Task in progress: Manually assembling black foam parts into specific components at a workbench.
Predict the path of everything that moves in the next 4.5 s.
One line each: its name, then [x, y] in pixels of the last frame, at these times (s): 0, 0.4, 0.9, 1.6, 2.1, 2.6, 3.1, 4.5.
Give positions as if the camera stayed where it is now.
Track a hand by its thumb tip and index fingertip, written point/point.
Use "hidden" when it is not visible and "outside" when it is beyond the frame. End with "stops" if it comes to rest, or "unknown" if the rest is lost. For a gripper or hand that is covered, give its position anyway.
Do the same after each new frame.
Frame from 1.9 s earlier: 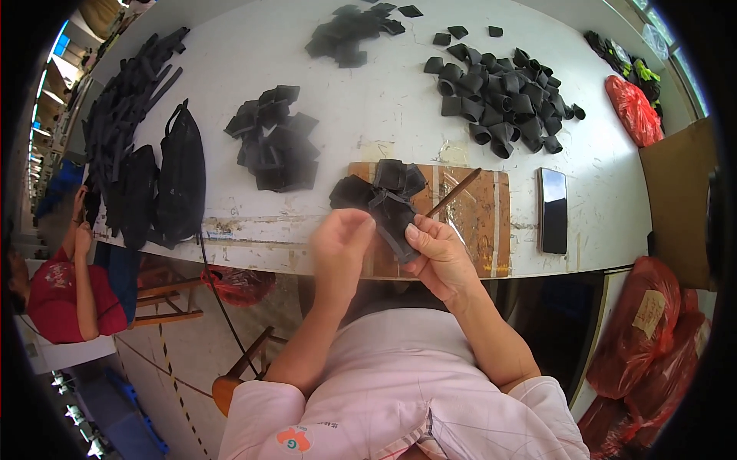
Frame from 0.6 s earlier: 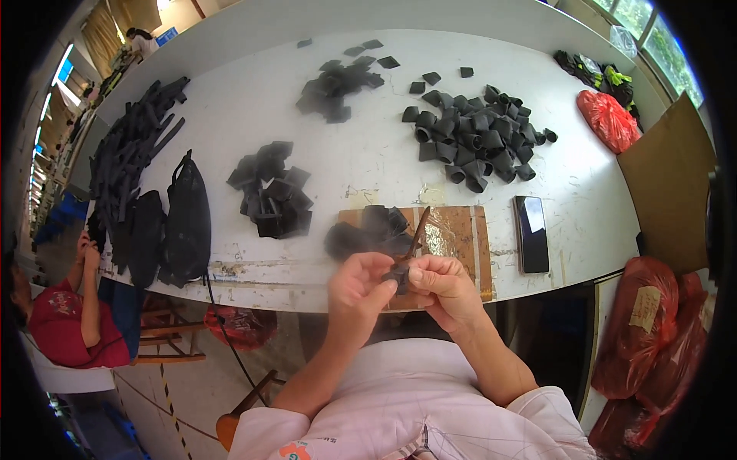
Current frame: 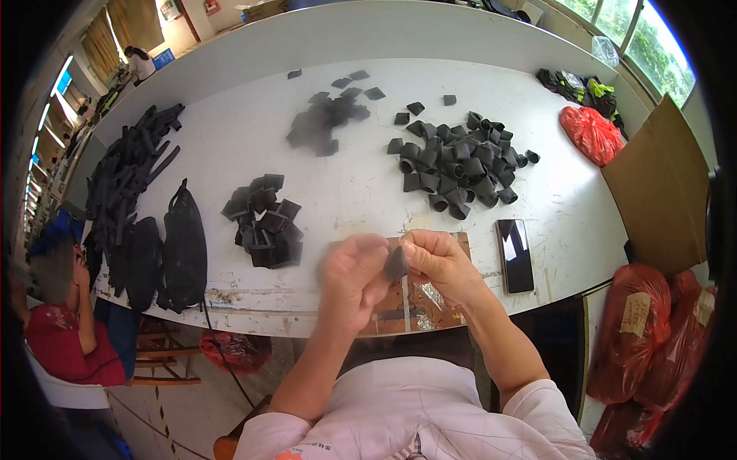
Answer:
small black foam piece: [395, 263] [394, 259] [386, 262] [387, 263] [381, 246] [454, 109] stops
left hand: [376, 248]/[382, 238] [381, 245]/[387, 239] [359, 256]/[363, 244] [379, 250]/[381, 245] [370, 257]/[368, 256] [370, 280]/[368, 275] [375, 304]/[370, 290] [375, 290]/[374, 280]
right hand: [405, 241]/[404, 263] [392, 277]/[403, 246] [403, 263]/[410, 253] [398, 262]/[402, 253] [407, 244]/[417, 244] [402, 307]/[401, 306] [392, 305]/[404, 305] [401, 291]/[403, 281]

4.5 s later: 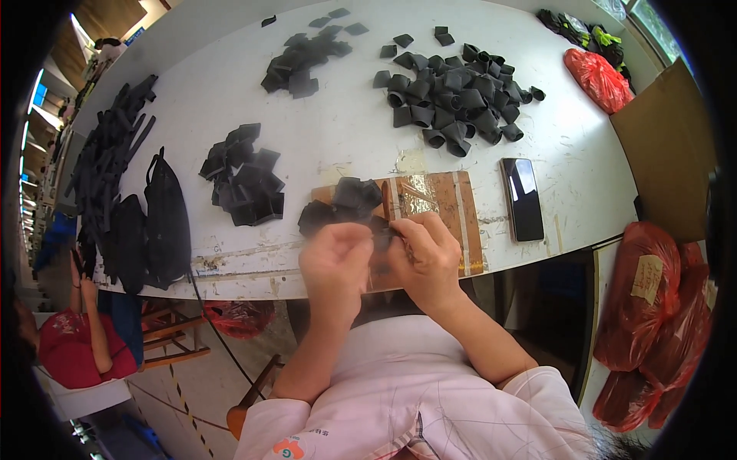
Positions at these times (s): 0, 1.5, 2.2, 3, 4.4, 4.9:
small black foam piece: [381, 235] [361, 194] [373, 203] [369, 196] [433, 42] [433, 42]
left hand: [361, 244]/[359, 233] [307, 199]/[327, 187] [375, 198]/[385, 186] [366, 207]/[361, 204] [545, 417]/[540, 402] [577, 423]/[581, 388]
right hand: [392, 243]/[393, 231] [381, 213]/[385, 191] [386, 211]/[389, 194] [379, 209]/[385, 204] outside outside

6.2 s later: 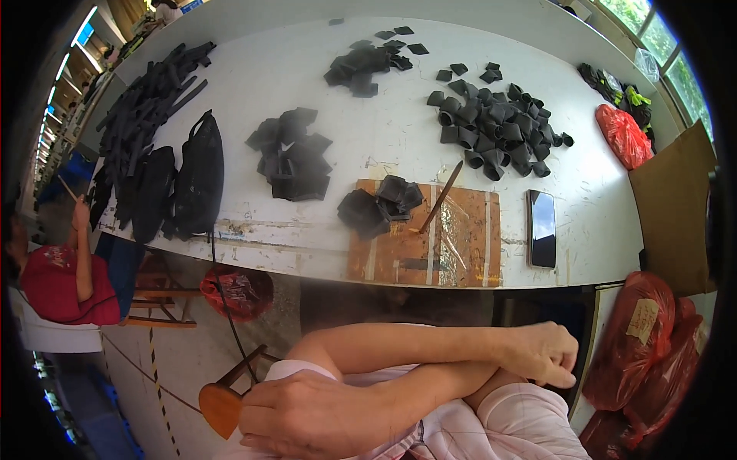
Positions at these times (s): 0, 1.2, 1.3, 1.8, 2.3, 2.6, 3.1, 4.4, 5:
small black foam piece: hidden [392, 224] [388, 231] [392, 237] [409, 240] [433, 223] [436, 187] hidden hidden
small black foam piece: hidden hidden hidden hidden hidden hidden hidden [385, 220] [406, 225]
left hand: [563, 375]/[559, 368] [377, 233]/[375, 232] [383, 241]/[381, 238] [394, 248]/[392, 250] [403, 244]/[402, 230] [417, 215]/[422, 197] [425, 167]/[421, 145] [385, 230]/[381, 217] [402, 233]/[402, 231]
right hand: [255, 440]/[267, 427] [393, 248]/[401, 229] [390, 248]/[398, 226] [402, 256]/[404, 240] [417, 245]/[417, 238] [454, 204]/[445, 223] [453, 170]/[448, 182] [450, 219]/[436, 230] [415, 235]/[418, 229]

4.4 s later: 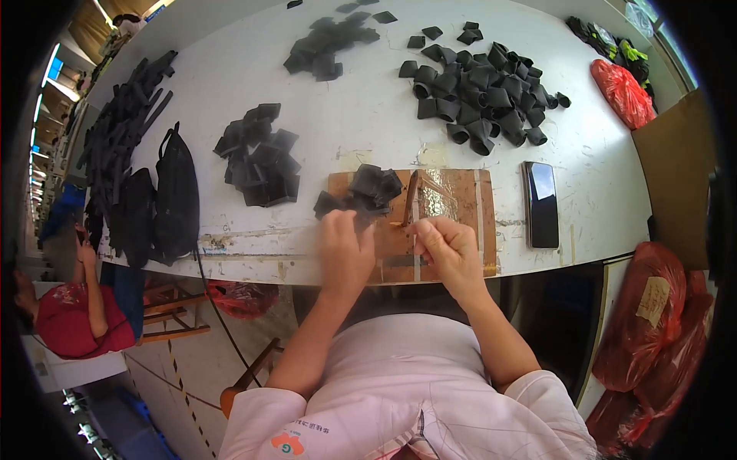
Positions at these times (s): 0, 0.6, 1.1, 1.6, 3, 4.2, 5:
small black foam piece: [360, 219] [377, 229] [401, 242] [401, 192] [504, 64] hidden hidden
small black foam piece: hidden hidden hidden hidden hidden [381, 240] [403, 219]
left hand: [363, 229]/[356, 217] [374, 239]/[374, 237] [380, 232]/[376, 210] [376, 187]/[376, 158] [328, 190]/[329, 186] [378, 251]/[374, 247] [400, 232]/[393, 230]
right hand: [429, 216]/[415, 228] [389, 240]/[391, 234] [421, 229]/[418, 244] [413, 169]/[413, 193] [490, 114]/[469, 130] [394, 261]/[406, 263] [420, 230]/[415, 222]

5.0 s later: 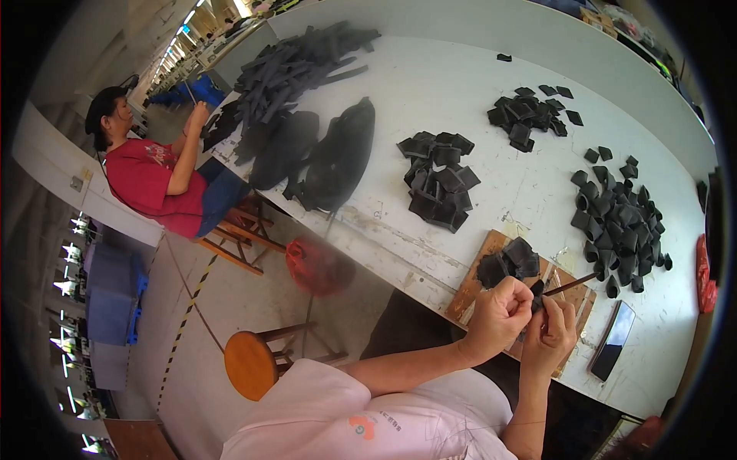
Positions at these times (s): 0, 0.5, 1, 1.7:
small black foam piece: [537, 296] [541, 310] [563, 313] [565, 277]
left hand: [529, 304]/[527, 300] [536, 314]/[538, 302] [555, 304]/[566, 281] [575, 277]/[584, 266]
right hand: [541, 311]/[543, 303] [546, 315]/[543, 316] [596, 291]/[577, 304] [561, 292]/[584, 268]

